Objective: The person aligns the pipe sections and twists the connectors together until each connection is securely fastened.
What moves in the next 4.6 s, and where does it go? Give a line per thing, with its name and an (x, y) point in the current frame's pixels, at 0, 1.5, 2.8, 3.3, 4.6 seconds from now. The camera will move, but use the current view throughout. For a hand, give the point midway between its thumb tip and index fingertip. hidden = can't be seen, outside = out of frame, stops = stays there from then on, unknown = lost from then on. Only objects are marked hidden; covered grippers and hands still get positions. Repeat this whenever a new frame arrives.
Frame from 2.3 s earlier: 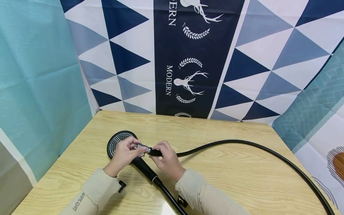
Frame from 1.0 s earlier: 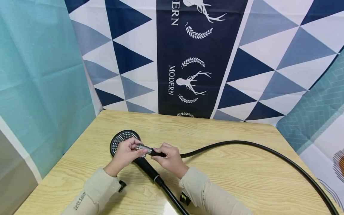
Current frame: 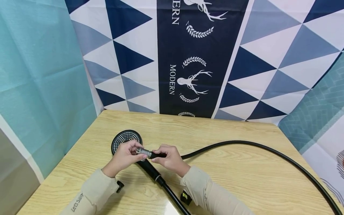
silver metal pipe connector: (144, 152) (143, 150) (143, 152) (143, 153) (160, 154)
left hand: (151, 154) (150, 152) (151, 154) (151, 154) (168, 156)
right hand: (157, 158) (157, 157) (157, 160) (155, 160) (170, 155)

